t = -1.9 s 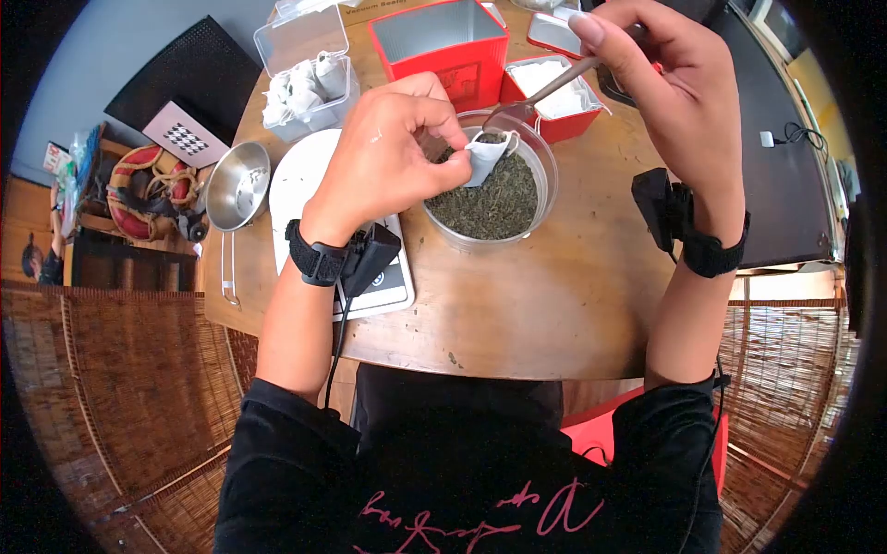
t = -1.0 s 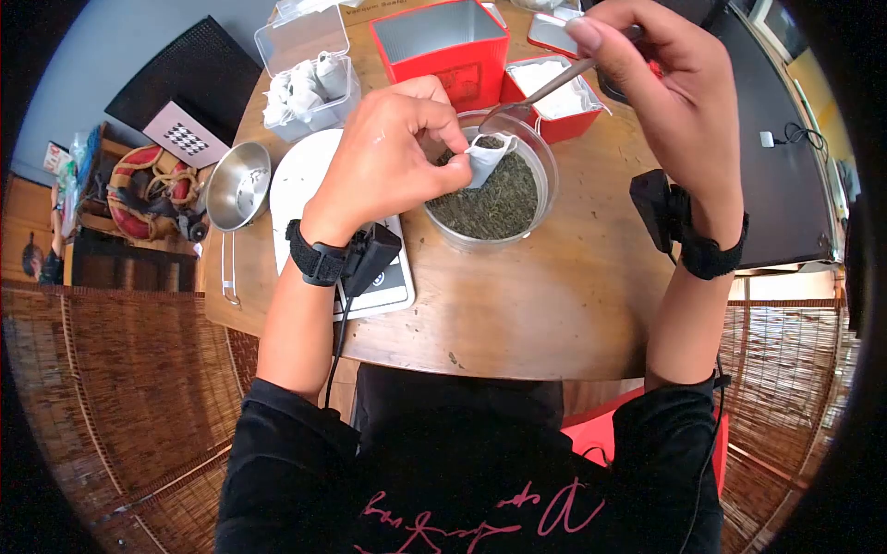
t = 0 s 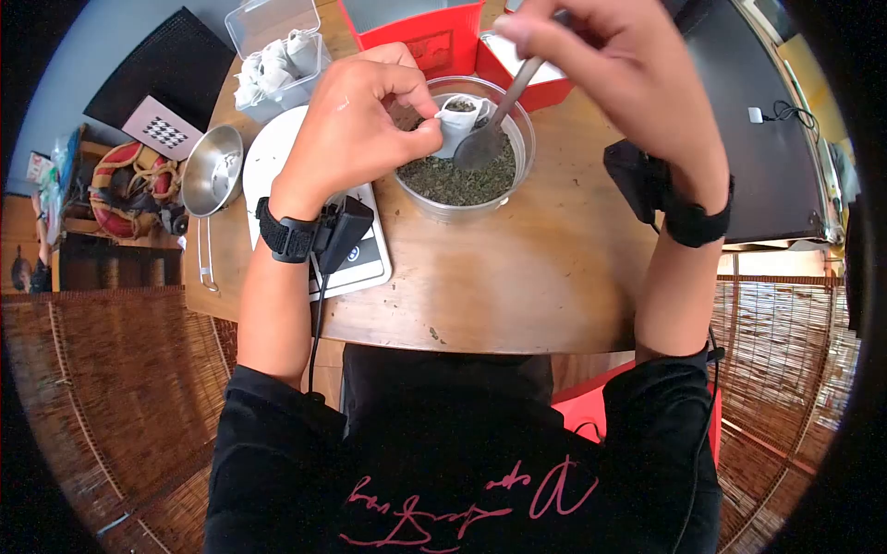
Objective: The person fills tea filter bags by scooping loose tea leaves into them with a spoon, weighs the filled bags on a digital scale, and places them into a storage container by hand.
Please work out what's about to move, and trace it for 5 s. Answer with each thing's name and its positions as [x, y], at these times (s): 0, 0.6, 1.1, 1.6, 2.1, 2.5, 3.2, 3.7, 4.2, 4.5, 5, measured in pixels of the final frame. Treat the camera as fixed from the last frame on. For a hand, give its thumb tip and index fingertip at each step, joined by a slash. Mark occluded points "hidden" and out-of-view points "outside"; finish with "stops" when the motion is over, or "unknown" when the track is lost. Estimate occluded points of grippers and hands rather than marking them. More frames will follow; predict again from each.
metal spoon: [513, 93] [473, 112] [525, 48] [525, 26] [504, 41] [513, 32] [505, 47] [498, 46] [508, 32] [508, 34] [493, 116]
white drawstring tea filter bag: [459, 122] [452, 124] [444, 129] [457, 122] [454, 128] [453, 126] [453, 131] [452, 128] [452, 127] [453, 127] [452, 89]
left hand: [426, 122]/[416, 116] [425, 120]/[416, 111] [423, 125]/[414, 116] [428, 121]/[419, 115] [428, 123]/[419, 116] [428, 122]/[419, 115] [428, 123]/[421, 116] [429, 123]/[419, 117] [425, 125]/[417, 116] [426, 122]/[418, 115] [425, 75]/[419, 71]
right hand: [515, 29]/[525, 53] [457, 71]/[477, 97] outside/[563, 12] outside/[570, 0] outside/[547, 11] outside outside/[551, 18] outside/[543, 16] outside/[543, 0] outside/[549, 5] [506, 86]/[521, 86]

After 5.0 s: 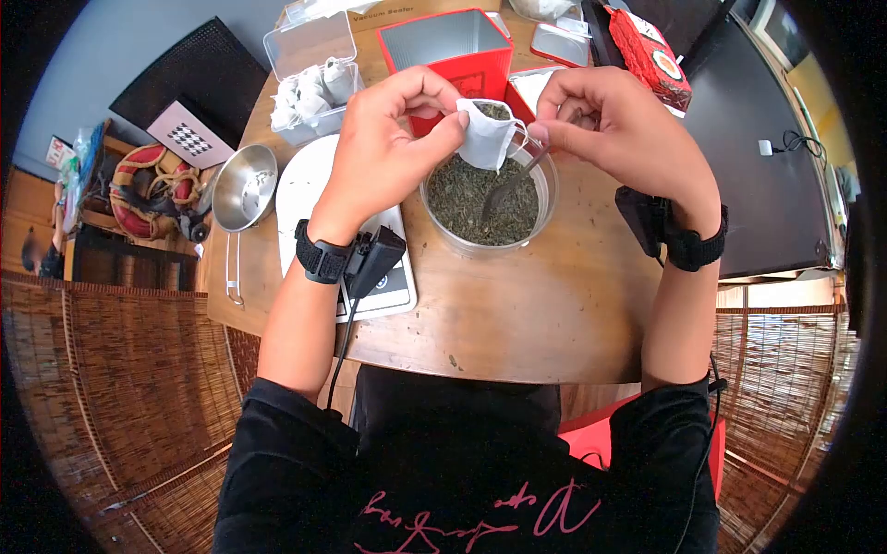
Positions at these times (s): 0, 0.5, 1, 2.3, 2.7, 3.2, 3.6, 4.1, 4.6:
white drawstring tea filter bag: [486, 134] [500, 129] [485, 140] [517, 152] [519, 151] [514, 147] [506, 141] stops
left hand: [463, 119]/[456, 115] [476, 127]/[464, 115] [485, 153]/[483, 112] [494, 166]/[507, 137] [496, 162]/[502, 136] [491, 153]/[496, 131] [488, 145]/[492, 116] stops
right hand: [536, 135]/[549, 134] [520, 123]/[526, 123] [526, 121]/[531, 127] [529, 125]/[529, 123] [526, 114]/[525, 116] [527, 103]/[526, 107] stops

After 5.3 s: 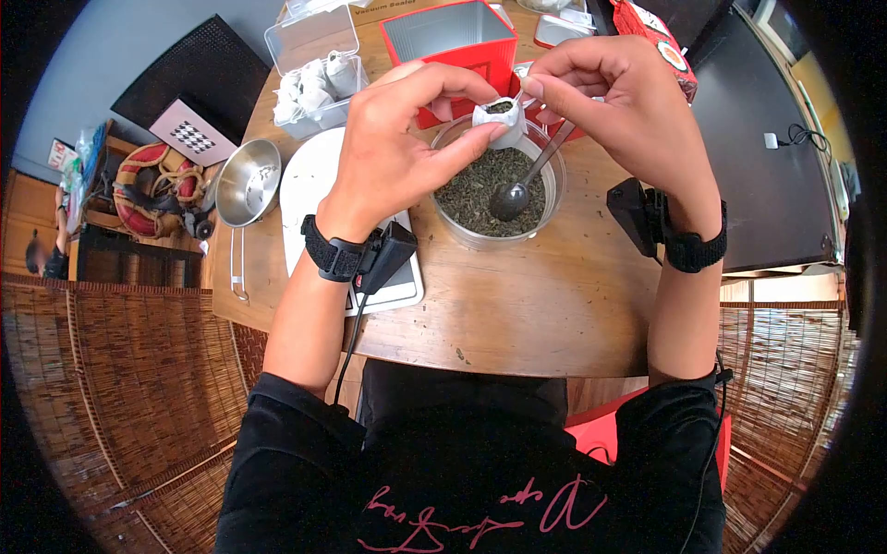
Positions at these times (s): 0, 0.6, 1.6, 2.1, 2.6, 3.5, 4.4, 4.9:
white drawstring tea filter bag: [500, 122] [513, 129] [491, 136] [490, 136] [512, 153] [490, 130] [479, 124] [484, 116]
left hand: [493, 130]/[488, 102] [493, 130]/[494, 110] [500, 151]/[494, 114] [502, 155]/[487, 116] [499, 141]/[505, 118] [505, 141]/[507, 110] [480, 123]/[501, 109] [493, 126]/[502, 100]
right hand: [530, 86]/[528, 86] [526, 87]/[523, 90] [520, 94]/[518, 95] [514, 94]/[513, 96] [516, 91]/[513, 95] [526, 84]/[523, 80] [504, 108]/[502, 102] [513, 86]/[512, 87]

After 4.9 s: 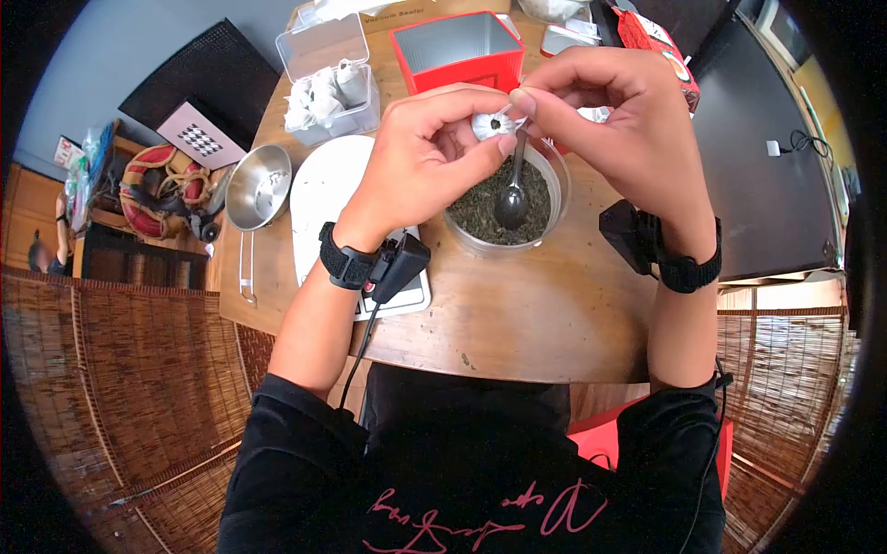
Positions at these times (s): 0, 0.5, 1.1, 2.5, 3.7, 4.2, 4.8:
white drawstring tea filter bag: [493, 129] [498, 132] [493, 129] [482, 157] stops
left hand: [502, 138]/[511, 113] [511, 145]/[506, 113] [496, 128]/[513, 104] [501, 132]/[513, 121] [499, 126]/[495, 124] stops
right hand: [523, 101]/[521, 101] [528, 98]/[523, 95] [519, 103]/[519, 101] [565, 49]/[563, 66] [518, 127]/[527, 125] [527, 135]/[533, 131] [530, 121]/[536, 117]

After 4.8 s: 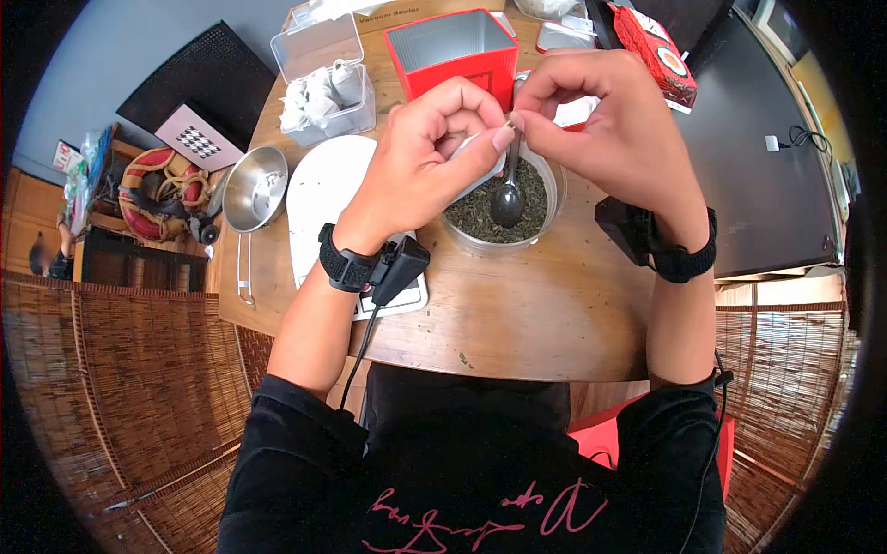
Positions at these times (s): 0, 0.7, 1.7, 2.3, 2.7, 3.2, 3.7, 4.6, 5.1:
white drawstring tea filter bag: [478, 161] [476, 148] [506, 156] [320, 70] [328, 68] [342, 81] [343, 80] [344, 87] [346, 88]
left hand: [504, 137]/[494, 128] [501, 147]/[498, 136] [520, 178]/[514, 129] [311, 50]/[319, 41] [322, 77]/[325, 53] [344, 92]/[342, 65] [348, 93]/[346, 59] stops
right hand: [526, 120]/[533, 116] [509, 118]/[511, 110] [525, 110]/[523, 99] [670, 21]/[662, 24] [684, 33]/[668, 25] [688, 41]/[677, 34] [668, 36]/[660, 38] [563, 114]/[570, 104] [574, 89]/[577, 86]

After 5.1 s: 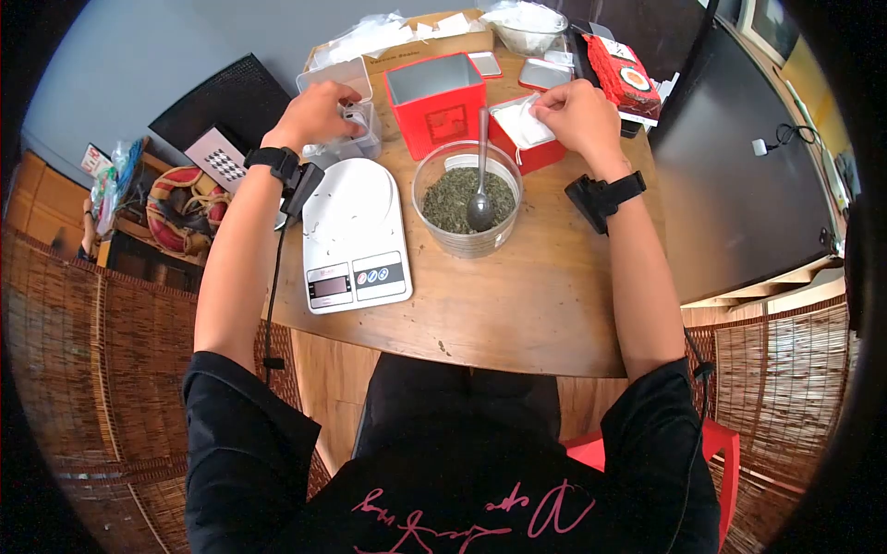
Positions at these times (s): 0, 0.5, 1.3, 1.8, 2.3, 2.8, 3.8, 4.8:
metal spoon: [482, 166] [482, 166] [482, 166] [482, 166] [482, 166] [482, 166] [470, 148] [478, 158]
white drawstring tea filter bag: [527, 122] [517, 88] [441, 121] [445, 139] [438, 139] [421, 126] [429, 153] [420, 147]
left hand: [354, 129]/[355, 99] [442, 93]/[429, 89] [433, 125]/[436, 136] [448, 166]/[428, 94] [439, 165]/[431, 120] [440, 151]/[430, 129] [432, 176]/[434, 148] [426, 168]/[429, 138]
right hand: [538, 111]/[542, 108] [519, 78]/[528, 82] [445, 119]/[456, 118] [461, 133]/[481, 137] [463, 133]/[482, 137] [486, 105]/[512, 99] [488, 137]/[489, 142] [503, 129]/[495, 146]

